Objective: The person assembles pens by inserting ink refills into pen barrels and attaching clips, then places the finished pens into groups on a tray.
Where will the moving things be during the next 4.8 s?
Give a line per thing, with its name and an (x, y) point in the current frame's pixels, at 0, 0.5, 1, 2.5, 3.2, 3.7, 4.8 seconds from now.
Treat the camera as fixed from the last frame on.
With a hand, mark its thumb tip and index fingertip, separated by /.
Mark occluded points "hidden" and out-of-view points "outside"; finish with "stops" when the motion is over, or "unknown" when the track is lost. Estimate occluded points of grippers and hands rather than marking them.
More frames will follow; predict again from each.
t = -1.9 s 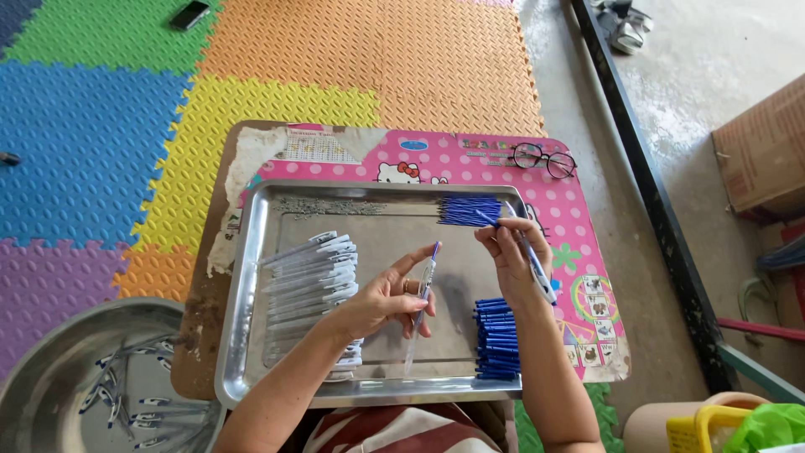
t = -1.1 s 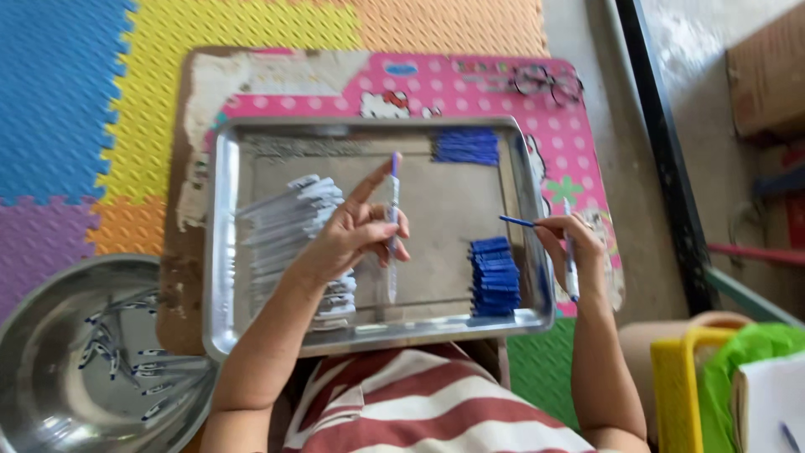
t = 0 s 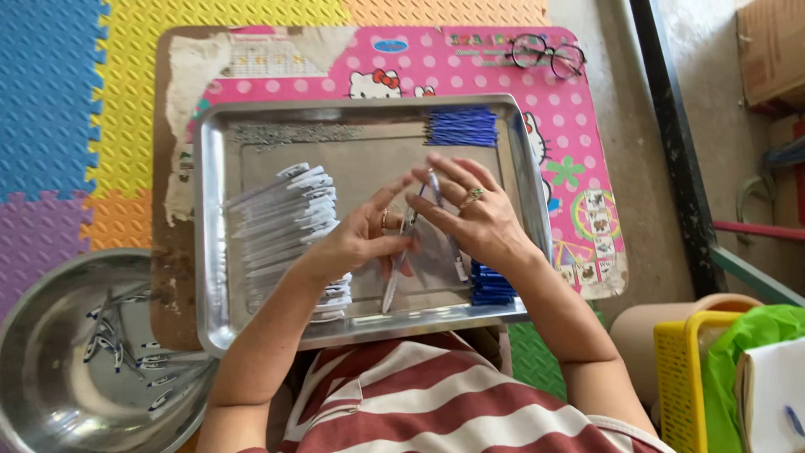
white and blue retractable pen: (447, 226) (440, 224) (434, 227) (491, 141) (352, 188) (343, 193) (460, 207)
clear pen barrel with white clip: (401, 255) (376, 192) (328, 176) (250, 148) hidden hidden hidden
blue ink refill: hidden hidden (388, 209) (463, 123) hidden hidden hidden
left hand: (407, 244)/(415, 176) (389, 195)/(389, 187) (323, 163)/(334, 156) (250, 126)/(252, 113) (148, 170)/(122, 135) (213, 332)/(197, 318) (142, 208)/(62, 199)
right hand: (419, 211)/(403, 203) (400, 226)/(396, 207) (404, 225)/(399, 220) (494, 131)/(482, 125) (326, 183)/(319, 168) (318, 187)/(305, 174) (423, 182)/(407, 168)

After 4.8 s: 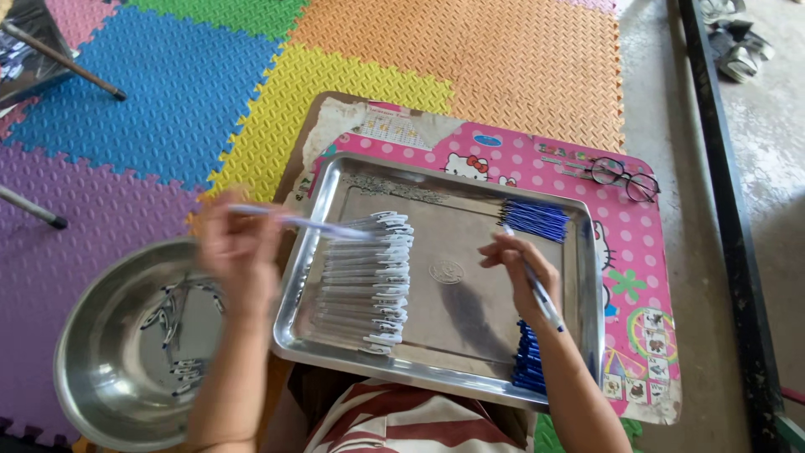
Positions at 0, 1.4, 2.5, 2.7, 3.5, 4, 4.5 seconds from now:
white and blue retractable pen: (533, 279) (564, 295) (532, 311) (575, 289) (611, 269) (645, 328) (587, 356)
clear pen barrel with white clip: (299, 223) (488, 277) (481, 276) (490, 282) (491, 333) (482, 297) (485, 296)
blue pen plunger: hidden hidden hidden hidden (566, 251) (579, 280) (562, 328)
left hand: (287, 212)/(239, 191) (488, 287)/(495, 274) (487, 285)/(482, 279) (494, 295)/(495, 290) (494, 340)/(526, 299) (480, 315)/(493, 245) (485, 312)/(499, 245)
right hand: (505, 250)/(492, 235) (510, 271)/(509, 270) (491, 277)/(494, 268) (550, 251)/(535, 238) (590, 232)/(574, 233) (590, 293)/(602, 288) (560, 332)/(559, 328)

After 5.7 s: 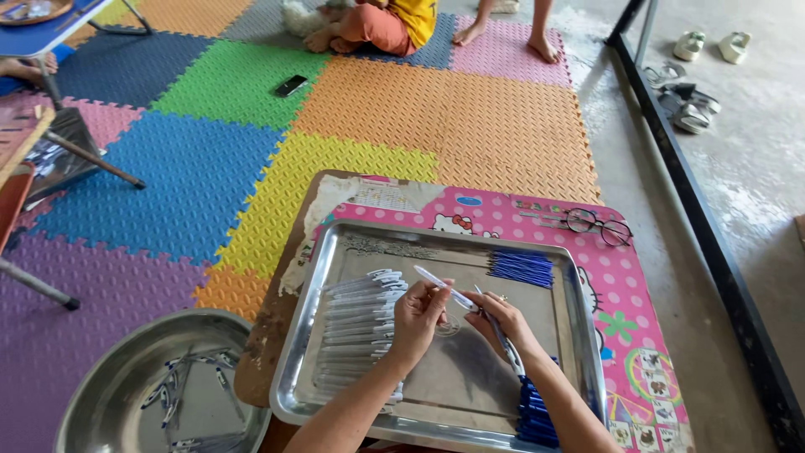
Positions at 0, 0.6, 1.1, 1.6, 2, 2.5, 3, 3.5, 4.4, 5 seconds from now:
white and blue retractable pen: (502, 333) (506, 334) (507, 335) (508, 334) (544, 311) (530, 276) (456, 322) (415, 382) (444, 378) (476, 358)
clear pen barrel with white clip: (445, 288) (441, 289) (440, 294) (426, 274) (415, 258) (401, 239) (377, 290) hidden hidden hidden
blue ink refill: hidden hidden (473, 306) (475, 310) (518, 277) (509, 255) hidden hidden hidden hidden
left hand: (448, 291)/(451, 285) (447, 290)/(438, 299) (456, 294)/(453, 285) (438, 301)/(438, 301) (360, 244)/(361, 238) (403, 250)/(410, 236) (372, 283)/(364, 250) (205, 378)/(179, 377) (247, 386)/(240, 383) (308, 338)/(304, 310)
right hand: (468, 317)/(463, 297) (471, 317)/(462, 306) (480, 312)/(470, 307) (481, 315)/(473, 310) (528, 292)/(521, 284) (521, 258)/(516, 250) (421, 304)/(418, 298) (386, 360)/(382, 346) (414, 362)/(409, 354) (432, 342)/(426, 326)

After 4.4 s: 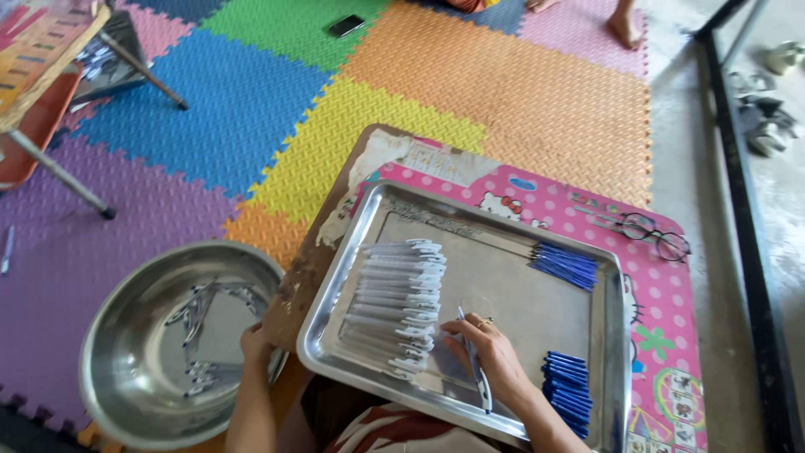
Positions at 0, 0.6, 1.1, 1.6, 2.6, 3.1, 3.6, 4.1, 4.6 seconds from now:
white and blue retractable pen: (474, 360) (515, 348) (623, 322) (599, 315) (582, 333) (553, 301) (561, 347) (576, 322) (626, 316)
clear pen barrel with white clip: hidden hidden (566, 292) (535, 295) (506, 316) (502, 316) (500, 312) (510, 343) (510, 370)
left hand: (268, 324)/(261, 320) (349, 294)/(348, 266) (527, 334)/(545, 302) (504, 296)/(517, 308) (505, 320)/(520, 290) (505, 325)/(509, 289) (505, 318)/(505, 284) (514, 344)/(530, 324) (514, 368)/(544, 327)
right hand: (446, 338)/(442, 329) (472, 323)/(467, 306) (598, 277)/(587, 270) (566, 280)/(563, 282) (526, 314)/(528, 307) (526, 301)/(515, 296) (511, 310)/(516, 303) (541, 292)/(530, 300) (603, 278)/(585, 277)

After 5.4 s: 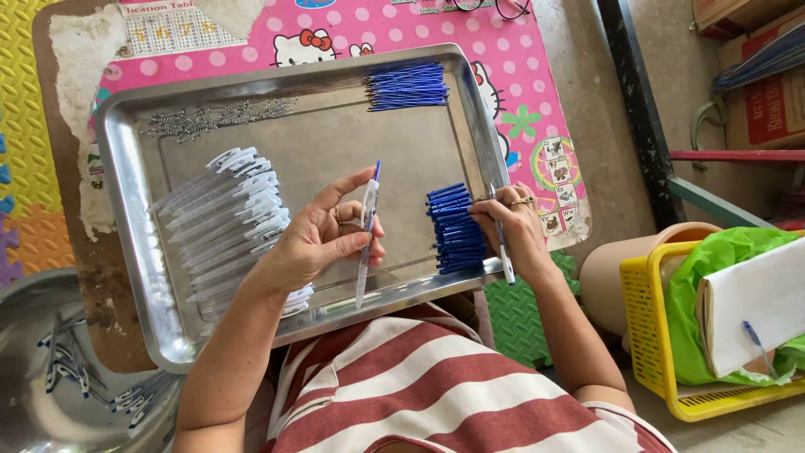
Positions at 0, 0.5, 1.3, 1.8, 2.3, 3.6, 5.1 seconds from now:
white and blue retractable pen: (501, 237) (411, 207) (402, 189) (396, 196) (399, 195) (438, 99) (315, 274)
clear pen barrel with white clip: (366, 242) (354, 245) (301, 172) (230, 163) (282, 176) (226, 167) hidden
blue ink refill: hidden hidden hidden (324, 182) (340, 176) (403, 77) hidden
left hand: (366, 238)/(372, 171) (357, 238)/(355, 162) (315, 178)/(317, 162) (241, 164)/(245, 145) (316, 169)/(308, 167) (231, 173)/(234, 150) (180, 359)/(138, 362)
right hand: (476, 215)/(475, 210) (363, 180)/(348, 180) (352, 192)/(344, 176) (349, 192)/(337, 190) (357, 182)/(344, 179) (434, 82)/(426, 77) (274, 264)/(260, 255)

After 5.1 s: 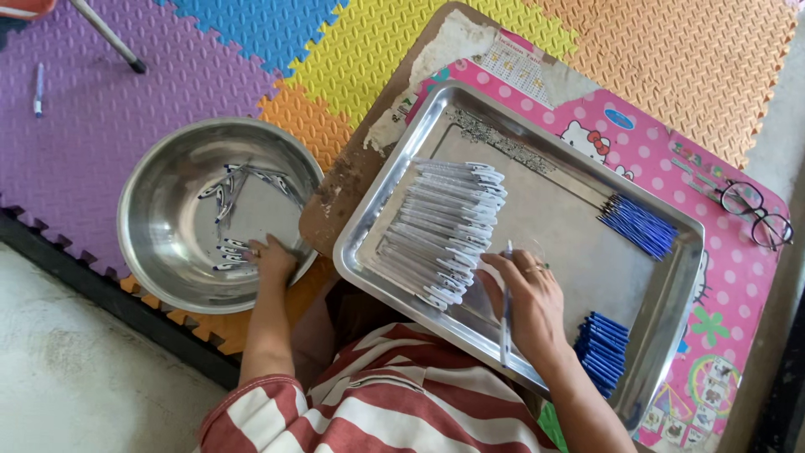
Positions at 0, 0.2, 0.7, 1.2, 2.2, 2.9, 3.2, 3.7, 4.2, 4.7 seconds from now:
white and blue retractable pen: (507, 306) (524, 301) (545, 299) (688, 310) (701, 346) (695, 332) (684, 310) (675, 307) (699, 321) (710, 317)
clear pen barrel with white clip: hidden hidden (227, 158) (608, 220) (606, 280) (606, 282) (608, 284) (596, 272) (601, 275) (597, 298)
left hand: (290, 257)/(266, 234) (289, 255)/(272, 235) (196, 166)/(174, 140) (555, 184)/(607, 187) (609, 284)/(627, 269) (610, 288)/(623, 260) (615, 298)/(623, 260) (607, 283)/(607, 251) (608, 290)/(612, 265) (607, 314)/(633, 283)
right hand: (481, 272)/(481, 258) (501, 268)/(500, 255) (520, 263)/(520, 249) (665, 258)/(665, 246) (723, 312)/(689, 259) (638, 292)/(638, 281) (634, 285)/(627, 274) (623, 275)/(621, 266) (680, 281)/(680, 257) (706, 270)/(674, 269)

